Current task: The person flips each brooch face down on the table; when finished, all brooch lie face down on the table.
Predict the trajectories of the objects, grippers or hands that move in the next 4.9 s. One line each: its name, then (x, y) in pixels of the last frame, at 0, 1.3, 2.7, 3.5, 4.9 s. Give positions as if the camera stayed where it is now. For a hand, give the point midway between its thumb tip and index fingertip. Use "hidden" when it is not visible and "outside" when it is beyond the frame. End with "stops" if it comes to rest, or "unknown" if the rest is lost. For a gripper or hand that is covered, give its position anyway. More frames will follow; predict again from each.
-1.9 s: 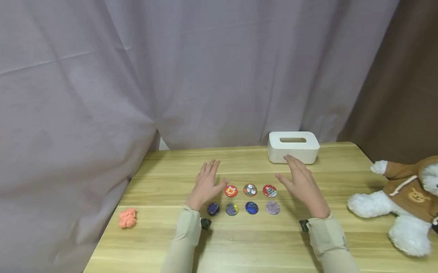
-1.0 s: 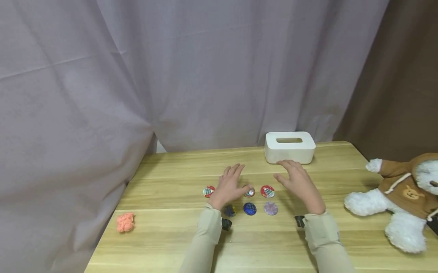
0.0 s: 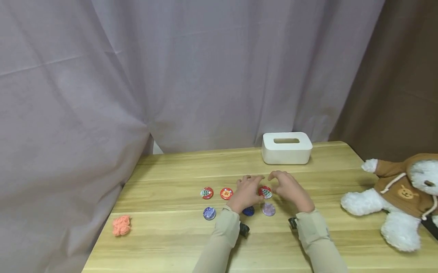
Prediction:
left hand: (270, 186) (268, 195) (267, 193) stops
right hand: (277, 183) (278, 193) (277, 191) stops

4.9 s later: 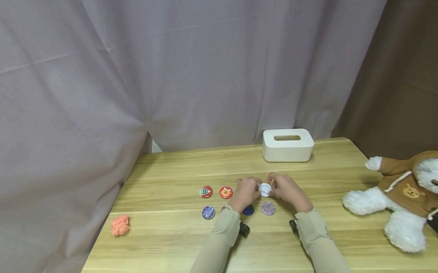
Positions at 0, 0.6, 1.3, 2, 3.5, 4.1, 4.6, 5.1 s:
left hand: (267, 189) (269, 188) (269, 190) (267, 193) (248, 192) stops
right hand: (275, 188) (276, 189) (275, 190) (276, 189) (256, 191) (259, 193) stops

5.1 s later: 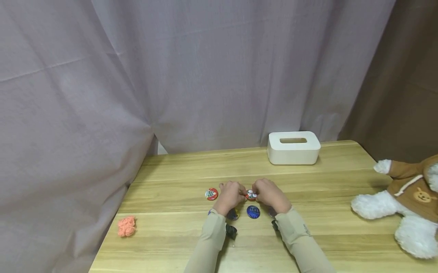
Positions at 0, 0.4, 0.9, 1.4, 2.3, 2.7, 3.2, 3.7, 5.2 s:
left hand: (253, 197) (253, 195) (254, 190) (253, 189) (255, 193) (255, 193) (255, 194) (253, 190) (236, 196)
right hand: (264, 196) (263, 195) (263, 192) (261, 192) (260, 190) (260, 191) (262, 193) (258, 190) (245, 196)

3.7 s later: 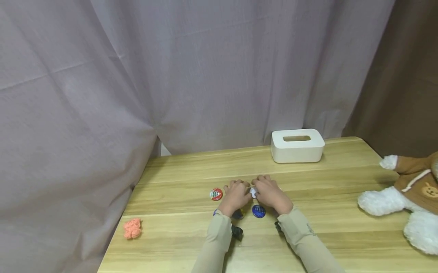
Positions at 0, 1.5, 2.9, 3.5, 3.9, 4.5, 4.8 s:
left hand: (257, 189) (240, 196) (239, 196) (239, 191) (240, 188) (240, 190) (240, 192)
right hand: (262, 189) (250, 195) (248, 195) (247, 191) stops

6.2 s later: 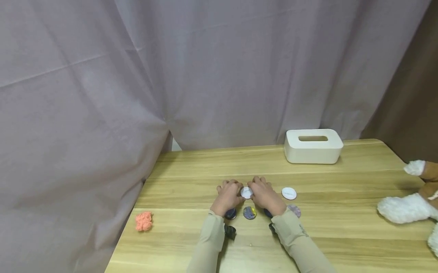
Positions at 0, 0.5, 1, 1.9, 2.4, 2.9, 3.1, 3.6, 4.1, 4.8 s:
left hand: (251, 193) (246, 192) (241, 192) (232, 196) (232, 197) (233, 198) (233, 197) (232, 196) (231, 192) (231, 190)
right hand: (257, 191) (252, 191) (247, 191) (240, 195) (242, 197) (241, 196) (241, 196) (242, 192) (240, 191) (239, 189)

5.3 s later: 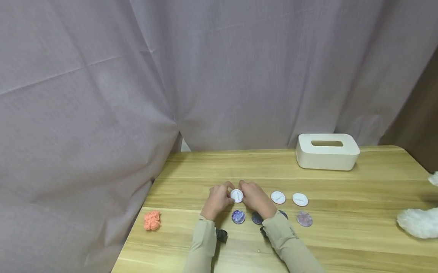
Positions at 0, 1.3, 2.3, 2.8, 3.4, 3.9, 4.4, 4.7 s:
left hand: (241, 195) (241, 196) (238, 204) (241, 216) (241, 217) (242, 218) (240, 212) (242, 210)
right hand: (247, 193) (249, 194) (251, 206) (252, 214) (252, 217) (253, 218) (254, 212) (253, 211)

